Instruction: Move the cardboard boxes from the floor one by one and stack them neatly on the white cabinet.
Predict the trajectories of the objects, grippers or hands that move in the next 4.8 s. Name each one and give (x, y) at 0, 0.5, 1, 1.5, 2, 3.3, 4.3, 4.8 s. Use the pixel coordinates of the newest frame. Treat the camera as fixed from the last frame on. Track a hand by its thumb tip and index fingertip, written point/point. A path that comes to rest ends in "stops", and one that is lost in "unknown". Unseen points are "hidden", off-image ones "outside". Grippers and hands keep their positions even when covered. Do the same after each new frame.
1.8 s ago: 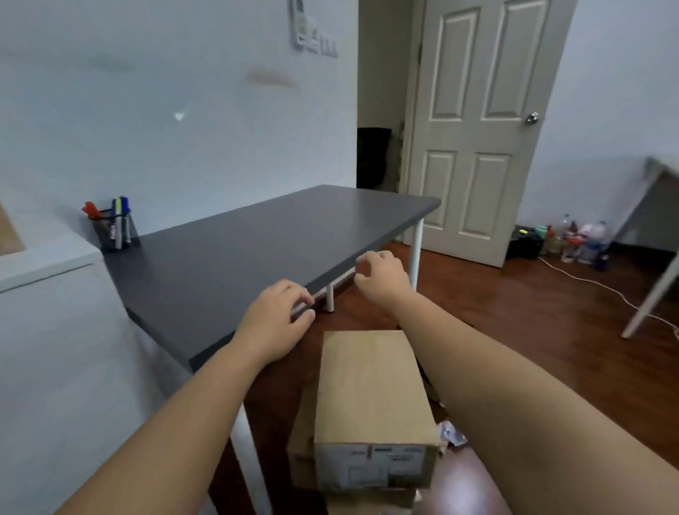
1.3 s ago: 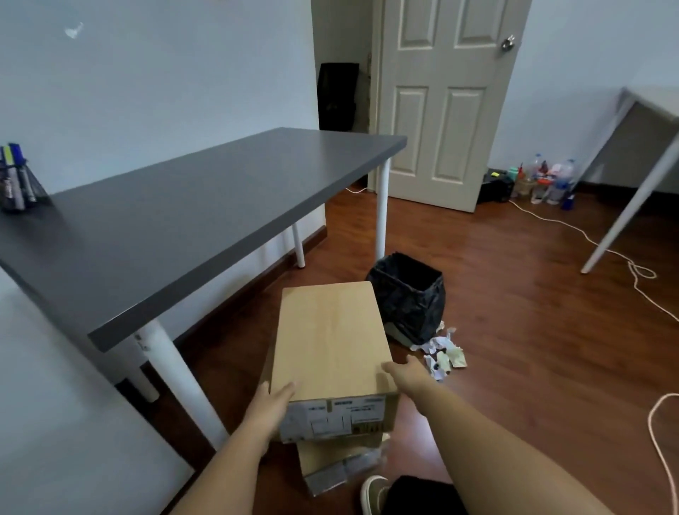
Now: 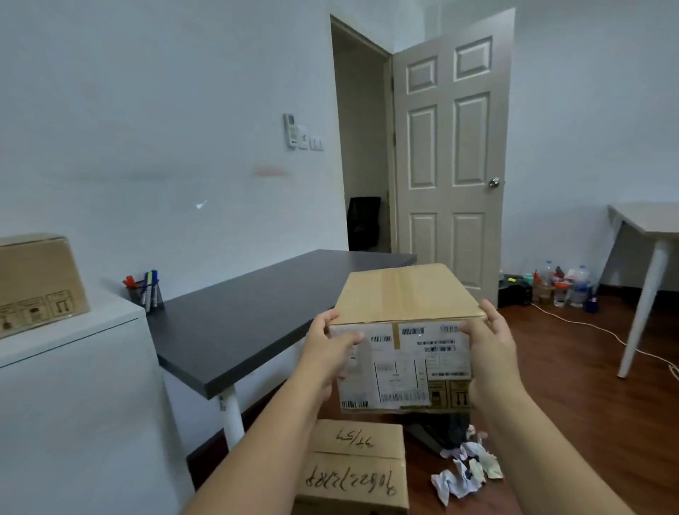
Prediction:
plain-topped cardboard box with shipping labels: (405, 336) (148, 129) hidden hidden hidden hidden hidden hidden
left hand: (359, 332)/(341, 310) (127, 194)/(57, 131) unknown
right hand: (460, 324)/(478, 297) (295, 209)/(334, 155) outside outside outside outside (204, 282)/(213, 264) (374, 384)/(391, 370)

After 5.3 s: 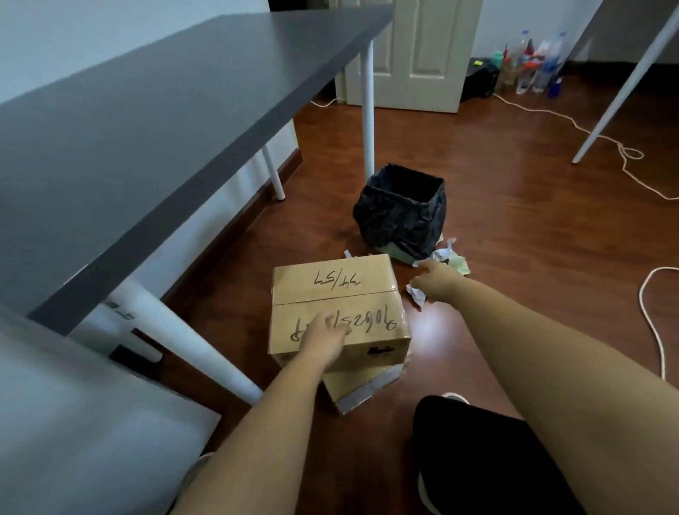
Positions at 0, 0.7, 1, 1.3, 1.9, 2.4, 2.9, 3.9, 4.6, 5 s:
cardboard box with handwritten numbers: (337, 310) (336, 309) (328, 303) (334, 303) (408, 218) outside hidden hidden hidden hidden
left hand: (348, 324)/(334, 311) (406, 319)/(389, 344) (371, 340)/(339, 344) (352, 346)/(311, 345) (375, 223)/(329, 202) outside unknown
right hand: (413, 283)/(417, 264) (400, 271)/(398, 259) (389, 272)/(389, 249) (379, 297)/(385, 291) (472, 214)/(467, 214) outside unknown

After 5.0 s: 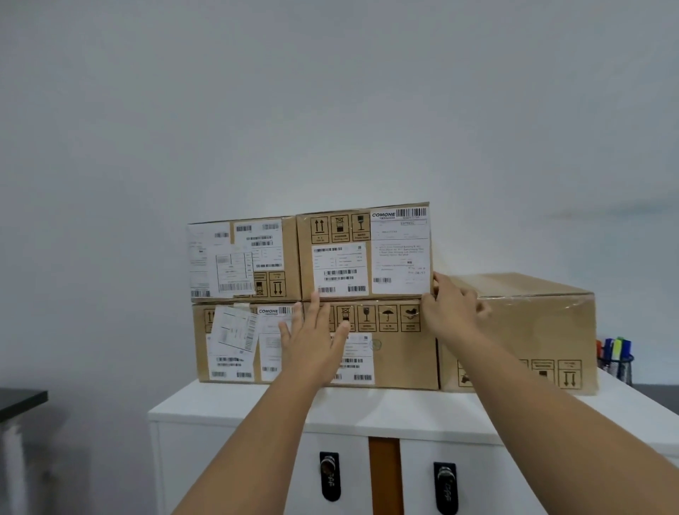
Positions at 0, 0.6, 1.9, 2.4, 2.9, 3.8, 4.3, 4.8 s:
left hand: (344, 320)/(325, 298) (436, 314)/(417, 282) unknown
right hand: (431, 292)/(427, 273) (496, 312)/(482, 279) unknown

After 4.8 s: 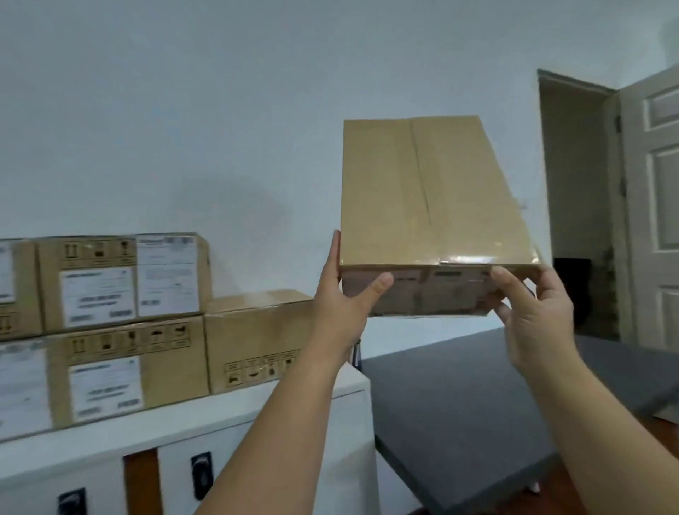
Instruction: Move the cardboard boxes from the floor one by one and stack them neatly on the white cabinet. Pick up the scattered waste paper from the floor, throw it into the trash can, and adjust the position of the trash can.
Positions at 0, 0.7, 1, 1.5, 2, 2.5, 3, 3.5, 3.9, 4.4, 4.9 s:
cardboard box with clear-taped seam: (430, 214) (268, 269) (260, 268) (256, 267) (255, 269) (255, 269) hidden hidden hidden hidden hidden
left hand: (393, 273)/(339, 227) (227, 262)/(177, 225) (224, 312)/(212, 279) (233, 341)/(212, 306) (270, 343)/(258, 305) (425, 389)/(431, 355) (595, 507)/(585, 460) outside outside outside outside
right hand: (496, 267)/(509, 249) (303, 282)/(312, 242) (305, 313)/(311, 271) (294, 321)/(303, 284) (339, 335)/(340, 300) (516, 387)/(518, 358) outside outside outside outside outside

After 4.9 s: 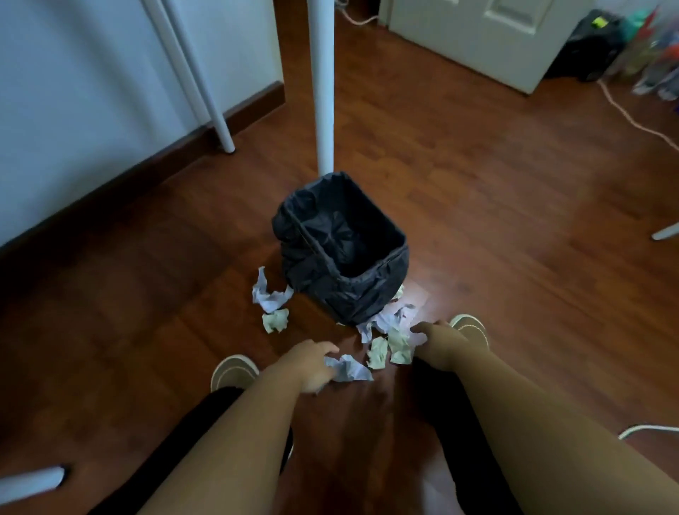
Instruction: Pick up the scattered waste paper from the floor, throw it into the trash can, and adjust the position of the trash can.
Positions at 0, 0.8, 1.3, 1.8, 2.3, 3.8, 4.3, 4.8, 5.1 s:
crumpled white paper: (348, 368) (348, 368) (323, 316) (332, 193) (359, 239) stops
twisted white paper scrap: (269, 294) (269, 294) (269, 294) (269, 294) (269, 294) (251, 291) (295, 161) (325, 237) (325, 237)
long crumpled white paper: (386, 320) (386, 320) (386, 320) (386, 320) (386, 320) (384, 314) (409, 293) (396, 175) (327, 198)
large crumpled pale green paper: (401, 345) (401, 345) (421, 316) (402, 259) (345, 262) stops
left hand: (335, 369)/(335, 348) (364, 389)/(352, 360) (335, 329)/(337, 319) (364, 211)/(360, 191) (264, 282)/(261, 273) (274, 293)/(258, 287) (332, 233)/(314, 186) (298, 272)/(293, 258) (267, 298)/(261, 280)
right hand: (416, 349)/(414, 327) (385, 356)/(391, 332) (425, 312)/(426, 308) (422, 250)/(423, 239) (353, 243)/(365, 219) (363, 337)/(357, 335) (405, 309)/(401, 312) (394, 228)/(396, 201) (375, 259)/(367, 251)

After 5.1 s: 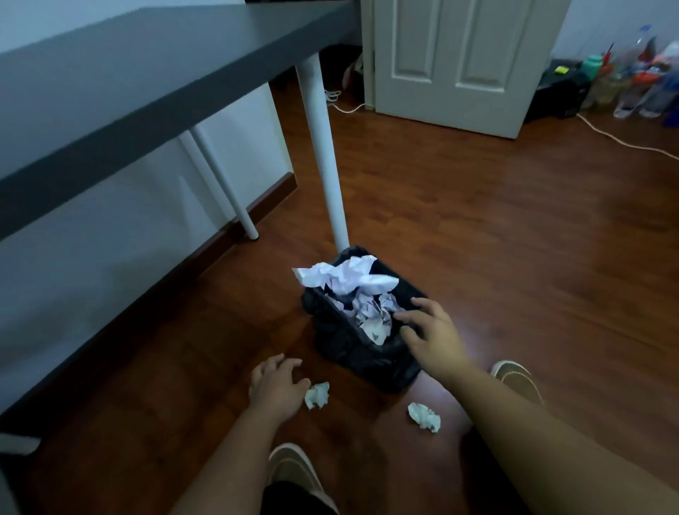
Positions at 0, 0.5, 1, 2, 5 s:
small pale green paper wad: (424, 416) (424, 416) (415, 415) (407, 308) hidden
small pale green paper wad: (317, 395) (317, 395) (325, 397) (389, 305) hidden
left hand: (308, 376)/(300, 358) (318, 407)/(315, 386) (326, 427)/(323, 402) (378, 332)/(346, 323) unknown
right hand: (403, 325)/(394, 317) (431, 418)/(424, 409) (415, 441)/(409, 424) (436, 301)/(443, 287) (368, 283)/(359, 276)

